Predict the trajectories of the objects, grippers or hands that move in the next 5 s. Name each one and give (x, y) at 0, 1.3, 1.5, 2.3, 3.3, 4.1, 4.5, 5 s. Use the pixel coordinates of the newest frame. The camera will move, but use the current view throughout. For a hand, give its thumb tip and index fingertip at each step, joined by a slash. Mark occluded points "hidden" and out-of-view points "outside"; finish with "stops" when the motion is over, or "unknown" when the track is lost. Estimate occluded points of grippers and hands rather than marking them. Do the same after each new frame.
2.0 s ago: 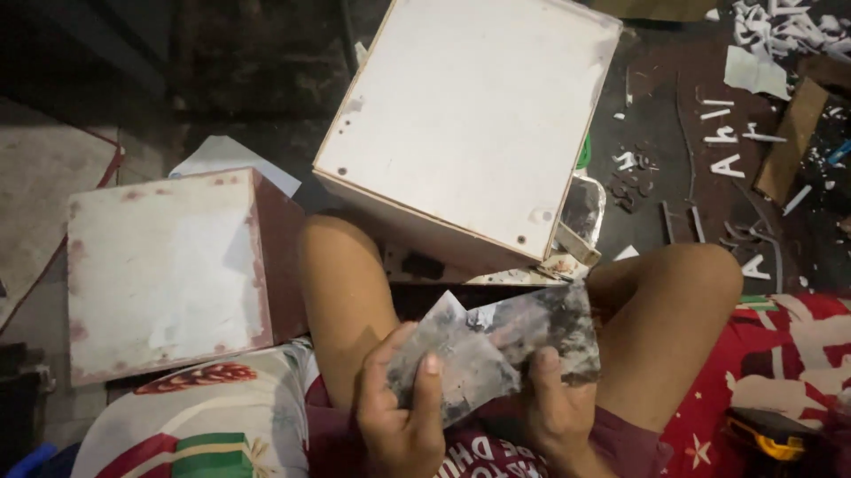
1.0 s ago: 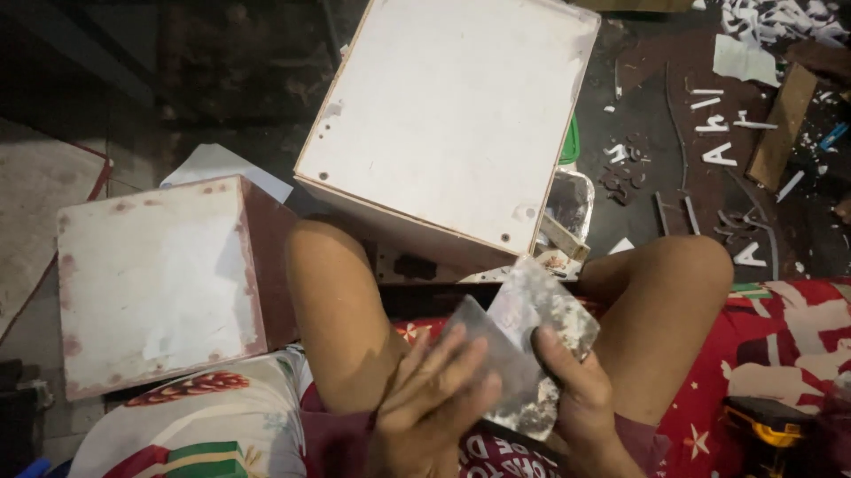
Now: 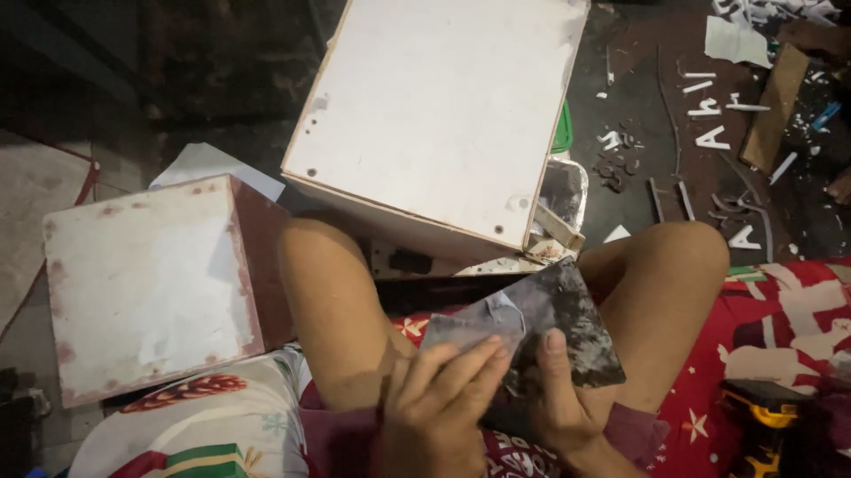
small gray metal putty scraper: (465, 345) (467, 335) (462, 334) (447, 395) (447, 353) (475, 341) (444, 337) (457, 327)
wide putty-stained metal scraper: (548, 332) (548, 342) (552, 337) (538, 403) (544, 334) (555, 339) (561, 334) (539, 345)
left hand: (490, 397)/(507, 357) (466, 380)/(493, 355) (465, 385)/(491, 352) (427, 375)/(436, 337) (427, 354)/(424, 319) (468, 386)/(500, 355) (473, 371)/(490, 344) (465, 359)/(483, 324)
right hand: (553, 345)/(543, 316) (563, 344)/(553, 310) (569, 345)/(563, 308) (558, 386)/(524, 340) (535, 353)/(526, 339) (573, 338)/(555, 315) (573, 356)/(560, 344) (540, 350)/(529, 322)

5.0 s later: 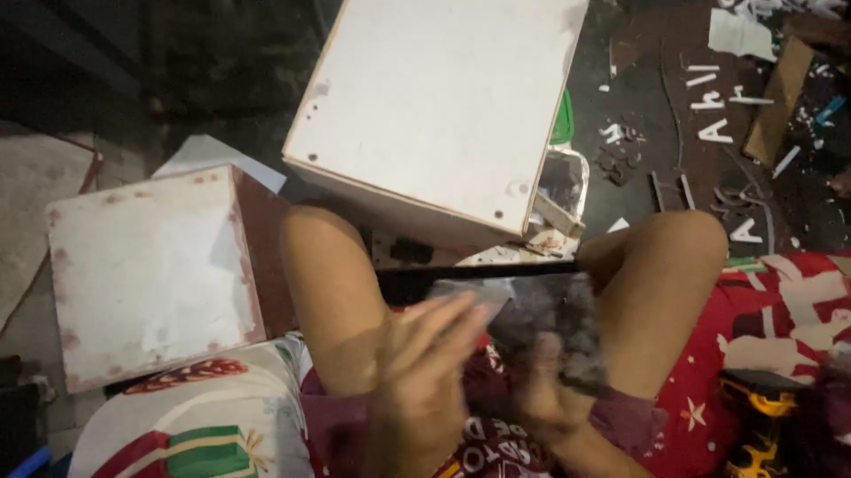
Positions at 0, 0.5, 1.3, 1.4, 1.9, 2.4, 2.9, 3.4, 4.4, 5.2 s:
small gray metal putty scraper: (463, 312) (442, 310) (433, 318) (387, 357) (435, 337) (495, 335) (427, 323) (467, 325) (451, 345) (428, 366)
wide putty-stained metal scraper: (545, 332) (563, 305) (594, 307) (559, 290) (530, 324) (552, 318) (564, 314) (546, 320) (535, 331) (529, 310)
left hand: (471, 344)/(488, 309) (432, 358)/(441, 320) (412, 372)/(433, 350) (377, 384)/(370, 351) (409, 338)/(405, 300) (502, 391)/(520, 369) (449, 369)/(462, 329) (469, 370)/(490, 334) (459, 363)/(465, 320) (396, 375)/(383, 325)
right hand: (546, 337)/(535, 309) (575, 311)/(561, 272) (613, 318)/(604, 285) (599, 308)/(576, 285) (530, 339)/(517, 333) (564, 317)/(537, 307) (595, 333)/(579, 324) (557, 332)/(539, 314) (556, 330)/(541, 333) (543, 331)/(529, 295)

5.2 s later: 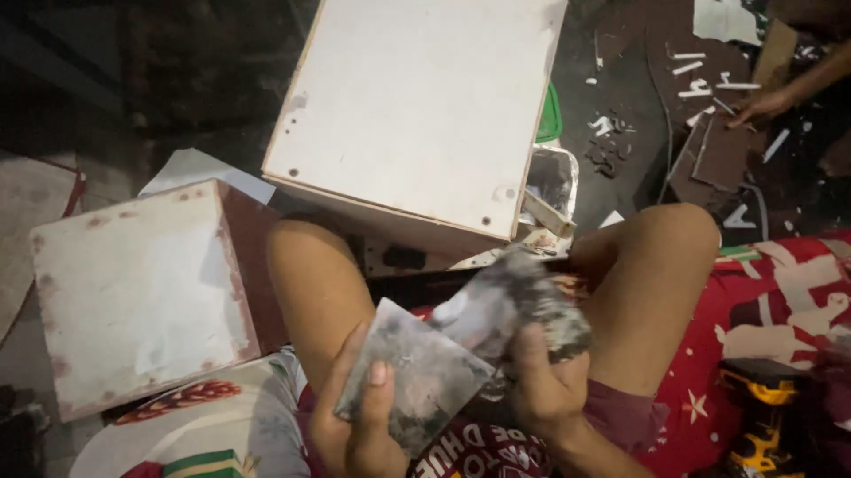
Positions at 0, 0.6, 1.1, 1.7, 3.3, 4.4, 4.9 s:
small gray metal putty scraper: (414, 376) (457, 361) (465, 338) (466, 368) (660, 109) hidden hidden
wide putty-stained metal scraper: (512, 312) (521, 331) (571, 323) (546, 338) (298, 288) hidden hidden
left hand: (380, 387)/(366, 336) (469, 416)/(461, 392) (448, 388)/(470, 352) (455, 400)/(459, 364) (282, 325)/(278, 316) unknown
right hand: (527, 334)/(511, 297) (546, 324)/(513, 312) (617, 316)/(595, 281) (581, 332)/(559, 304) (657, 114)/(677, 83) (563, 106)/(562, 107) (555, 109)/(556, 113)

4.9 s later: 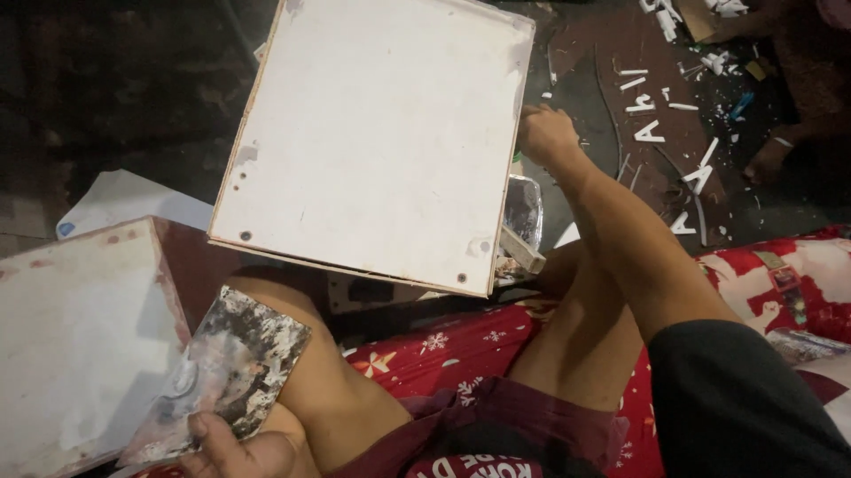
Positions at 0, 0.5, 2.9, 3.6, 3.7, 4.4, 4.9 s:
right hand: (520, 131)/(521, 133) (520, 138)/(524, 131) (531, 144)/(528, 142) (523, 144)/(525, 143) stops

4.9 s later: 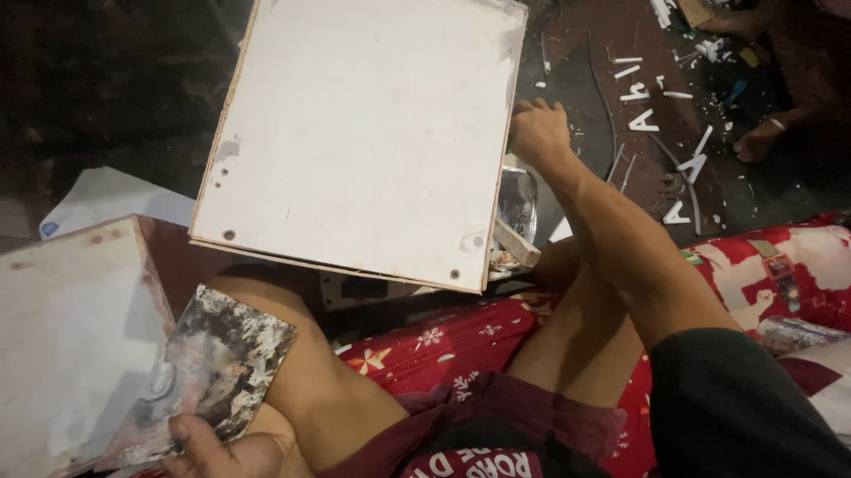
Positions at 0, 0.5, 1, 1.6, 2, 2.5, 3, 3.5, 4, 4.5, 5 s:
small gray metal putty scraper: hidden (541, 97) (562, 334) (517, 399) (530, 414) (555, 462) (469, 439) outside (415, 442) (406, 445) outside
wide putty-stained metal scraper: (209, 377) (205, 379) (422, 449) (429, 465) (424, 465) (363, 394) (459, 345) (514, 345) (524, 400) (530, 411) (515, 395)
left hand: (183, 423)/(157, 400) (199, 418)/(189, 430) (377, 468)/(359, 420) (381, 469)/(372, 432) (377, 471)/(367, 433) (325, 446)/(303, 425) (384, 476)/(390, 456) outside (377, 463)/(380, 415) (368, 464)/(353, 406) outside
right hand: (519, 138)/(516, 135) (565, 110)/(548, 99) (615, 348)/(599, 316) (557, 413)/(525, 382) (553, 428)/(531, 407) (596, 414)/(562, 410) (530, 400)/(502, 399) (545, 391)/(612, 332) (558, 430)/(535, 387) (552, 432)/(524, 410) (554, 371)/(514, 338)

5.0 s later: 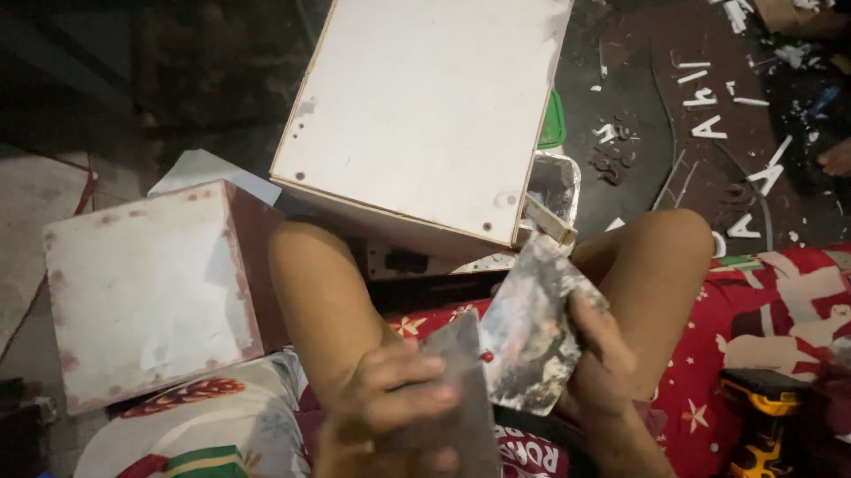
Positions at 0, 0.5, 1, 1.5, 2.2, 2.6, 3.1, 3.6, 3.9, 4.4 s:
small gray metal putty scraper: (445, 398) (461, 346) (450, 331) (445, 326) (450, 316) (466, 335) (371, 374) (403, 378) (394, 378) (465, 376)
wide putty-stained metal scraper: (539, 325) (546, 334) (536, 338) (531, 336) (552, 322) (534, 349) (555, 312) (526, 354) (514, 362) (517, 354)
left hand: (456, 454)/(443, 398) (458, 396)/(494, 384) (480, 366)/(488, 330) (462, 363)/(470, 325) (449, 378)/(450, 349) (464, 385)/(465, 350) (353, 376)/(367, 368) (374, 378)/(361, 338) (359, 371)/(346, 339) (483, 431)/(492, 424)
right hand: (576, 303)/(540, 275) (562, 330)/(545, 302) (546, 365)/(543, 330) (538, 352)/(533, 326) (586, 330)/(563, 303) (566, 347)/(544, 323) (617, 326)/(601, 293) (525, 367)/(512, 375) (518, 368)/(493, 356) (542, 333)/(512, 326)

